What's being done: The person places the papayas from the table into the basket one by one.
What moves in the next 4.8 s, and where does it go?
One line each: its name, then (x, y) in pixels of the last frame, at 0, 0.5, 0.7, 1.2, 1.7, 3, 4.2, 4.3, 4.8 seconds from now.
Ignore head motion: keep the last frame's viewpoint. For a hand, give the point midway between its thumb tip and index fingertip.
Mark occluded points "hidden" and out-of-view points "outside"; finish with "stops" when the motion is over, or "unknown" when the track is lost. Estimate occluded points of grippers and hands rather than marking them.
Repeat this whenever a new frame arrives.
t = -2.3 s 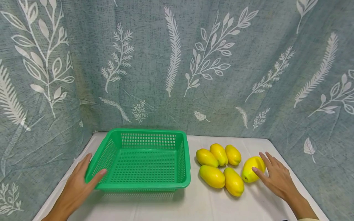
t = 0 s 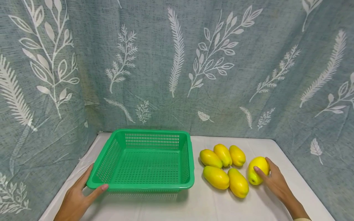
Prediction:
yellow papaya: (258, 170) (258, 171) (259, 171) (259, 171) (259, 170) (241, 162) (209, 152) (207, 152) (191, 154)
right hand: (252, 160) (250, 159) (250, 159) (251, 159) (253, 159) (237, 150) (208, 146) (206, 145) (193, 147)

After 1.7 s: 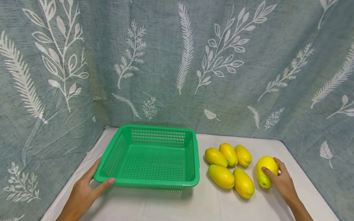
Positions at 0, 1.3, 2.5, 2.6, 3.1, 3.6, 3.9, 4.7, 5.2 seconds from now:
yellow papaya: (267, 171) (250, 162) (220, 155) (218, 155) (203, 157) (196, 158) (152, 170) stops
right hand: (260, 159) (244, 149) (215, 144) (212, 144) (199, 145) (194, 145) (195, 146) (205, 149) (213, 152)

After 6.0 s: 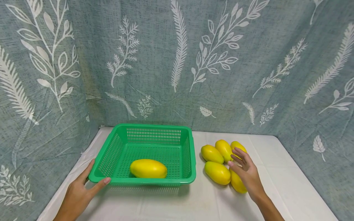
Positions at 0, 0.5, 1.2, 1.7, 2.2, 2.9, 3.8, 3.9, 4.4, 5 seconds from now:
yellow papaya: (238, 180) (238, 180) (238, 180) (239, 180) (239, 178) (240, 177) (240, 174) (240, 173) (238, 167) (230, 160)
right hand: (223, 152) (228, 156) (231, 161) (230, 164) (229, 166) (228, 167) (230, 163) (230, 162) (228, 157) (221, 152)

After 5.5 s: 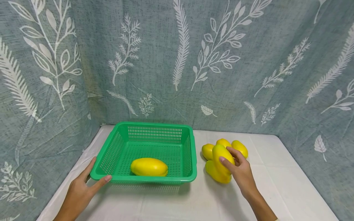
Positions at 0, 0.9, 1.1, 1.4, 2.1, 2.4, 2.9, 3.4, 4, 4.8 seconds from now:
yellow papaya: (223, 160) (207, 156) (203, 156) (197, 156) (172, 160) stops
right hand: (215, 149) (200, 147) (195, 147) (190, 148) (188, 148) (191, 150) (194, 151) (200, 151) (208, 152) (211, 156)

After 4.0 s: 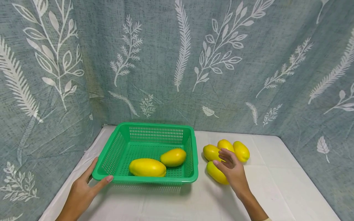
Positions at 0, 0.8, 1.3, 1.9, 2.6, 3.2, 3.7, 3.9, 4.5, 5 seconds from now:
yellow papaya: (217, 173) (217, 173) (217, 173) (219, 173) (220, 171) (220, 171) (219, 169) (219, 166) (217, 161) (213, 157)
right hand: (209, 153) (213, 156) (212, 159) (211, 162) (210, 166) (211, 166) (211, 162) (211, 160) (210, 156) (205, 154)

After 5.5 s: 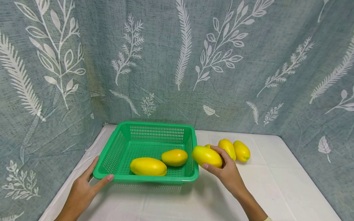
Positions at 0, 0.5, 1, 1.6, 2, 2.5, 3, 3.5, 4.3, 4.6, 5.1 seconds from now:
yellow papaya: (207, 157) (196, 159) (175, 162) stops
right hand: (199, 153) (189, 155) (190, 154) (197, 153) (202, 152) (212, 149) (222, 147) (229, 145) (237, 145) stops

